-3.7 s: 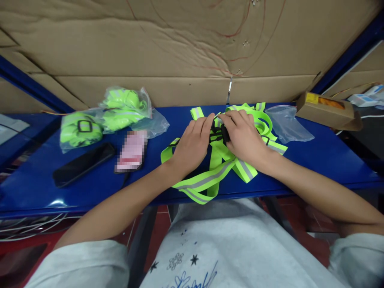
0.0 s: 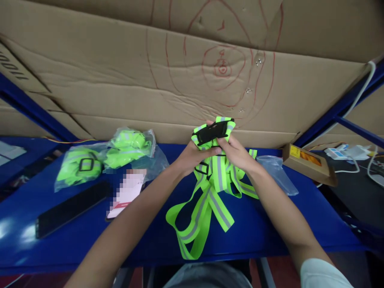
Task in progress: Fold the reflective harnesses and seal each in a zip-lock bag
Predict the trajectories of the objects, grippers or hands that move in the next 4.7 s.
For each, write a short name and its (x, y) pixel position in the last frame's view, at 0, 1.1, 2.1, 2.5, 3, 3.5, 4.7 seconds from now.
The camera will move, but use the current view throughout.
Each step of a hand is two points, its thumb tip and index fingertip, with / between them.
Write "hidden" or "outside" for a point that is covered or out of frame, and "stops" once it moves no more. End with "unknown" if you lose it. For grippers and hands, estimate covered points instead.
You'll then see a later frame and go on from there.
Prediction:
neon green reflective harness: (211, 172) (210, 183) (210, 175) (194, 139) (174, 128) (190, 133) (210, 167)
left hand: (222, 150)/(218, 135) (214, 138)/(222, 137) (206, 138)/(217, 140) (194, 132)/(187, 107) (160, 110)/(155, 95) (192, 128)/(185, 106) unknown
right hand: (215, 137)/(202, 128) (213, 154)/(202, 147) (217, 148)/(206, 140) (201, 159)/(200, 150) (216, 176)/(227, 175) (229, 146)/(224, 137) (219, 147)/(211, 146)

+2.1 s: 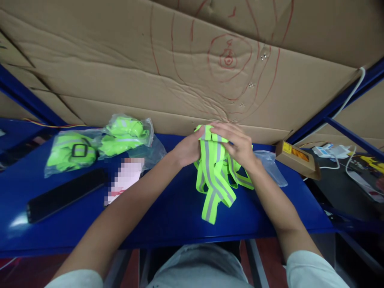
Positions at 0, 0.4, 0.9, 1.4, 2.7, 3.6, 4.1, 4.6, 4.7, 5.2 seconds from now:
neon green reflective harness: (211, 164) (196, 129) (176, 117) (193, 123) (211, 157) (215, 150) (215, 147) (207, 142) (204, 142) (216, 139)
left hand: (210, 128)/(219, 132) (198, 122)/(191, 96) (164, 97)/(159, 81) (196, 117)/(189, 95) unknown
right hand: (219, 139)/(209, 131) (203, 149)/(201, 140) (217, 166)/(226, 165) (231, 137)/(226, 129) (221, 139)/(213, 137) (214, 141)/(213, 124) (221, 139)/(212, 126) (219, 139)/(206, 131) (219, 142)/(205, 131) (218, 146)/(217, 126)

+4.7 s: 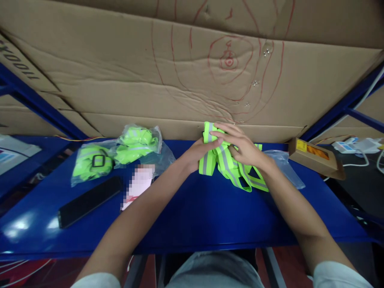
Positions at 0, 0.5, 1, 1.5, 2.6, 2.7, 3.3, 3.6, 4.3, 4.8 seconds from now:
neon green reflective harness: (210, 146) (222, 143) (211, 140) (220, 143) (246, 158) (247, 158) (240, 173) (242, 178) (238, 169) (230, 174)
clear zip-lock bag: (164, 157) (164, 157) (164, 157) (164, 157) (203, 177) (202, 179) (213, 183) (221, 190) (220, 181) (215, 181)
left hand: (226, 138)/(226, 135) (227, 156)/(225, 140) (214, 132)/(210, 128) (229, 156)/(219, 134) (209, 187)/(202, 178) (210, 181)/(198, 161) (213, 194)/(211, 168) (223, 208)/(222, 171) (233, 194)/(224, 158) (235, 194)/(227, 156)
right hand: (225, 145)/(210, 135) (224, 149)/(222, 129) (217, 150)/(210, 139) (219, 152)/(222, 133) (244, 162)/(247, 148) (243, 164)/(247, 149) (242, 183)/(236, 159) (241, 186)/(234, 166) (235, 174)/(236, 155) (230, 177)/(228, 161)

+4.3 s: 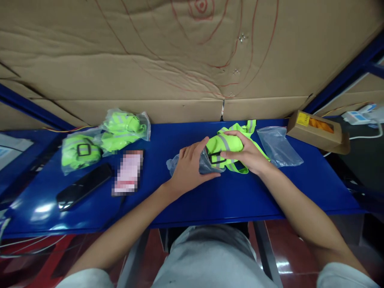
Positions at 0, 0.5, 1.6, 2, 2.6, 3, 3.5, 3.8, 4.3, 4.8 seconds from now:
neon green reflective harness: (223, 150) (213, 155) (208, 176) (199, 176) (180, 171) (178, 170) (178, 171) (179, 173) (181, 175) (183, 179)
clear zip-lock bag: (195, 163) (187, 164) (207, 177) (199, 173) (180, 165) (178, 164) (179, 164) (179, 166) (182, 168) (185, 171)
left hand: (220, 175)/(208, 139) (222, 175)/(212, 137) (223, 157)/(228, 126) (223, 168)/(216, 127) (192, 147)/(199, 150) (189, 145)/(197, 148) (183, 140)/(191, 145) (186, 144)/(194, 148) (188, 146)/(197, 150) (193, 149)/(201, 156)
right hand: (219, 155)/(223, 135) (214, 159)/(214, 142) (217, 150)/(212, 151) (213, 163)/(205, 167) (213, 167)/(210, 162) (217, 158)/(218, 154) (215, 157)/(221, 161) (214, 159)/(216, 162) (213, 162)/(215, 163) (211, 163)/(218, 168)

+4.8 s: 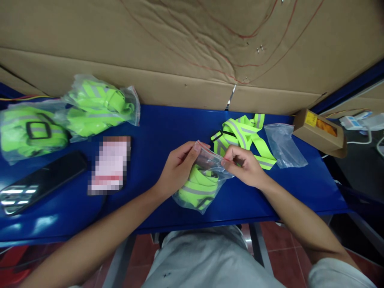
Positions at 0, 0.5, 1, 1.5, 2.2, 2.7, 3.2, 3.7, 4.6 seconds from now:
neon green reflective harness: (199, 189) (200, 192) (206, 195) (211, 170) (163, 118) (154, 117) stops
clear zip-lock bag: (202, 179) (202, 183) (208, 188) (215, 163) (163, 119) (154, 117) stops
neon green reflective harness: (244, 138) (244, 138) (244, 138) (244, 138) (242, 140) (230, 156) (215, 160) (214, 160) (217, 154)
left hand: (202, 145)/(208, 152) (212, 155)/(211, 157) (210, 156)/(214, 165) (214, 178)/(205, 142) (192, 145)/(187, 133) (202, 142)/(211, 142) (192, 159)/(192, 142) (200, 153)/(200, 136) (213, 152)/(213, 144)
right hand: (220, 162)/(228, 167) (217, 167)/(217, 164) (216, 165)/(219, 169) (242, 140)/(232, 146) (221, 154)/(224, 144) (213, 176)/(212, 178) (227, 153)/(228, 137) (240, 140)/(238, 133) (221, 151)/(219, 132)

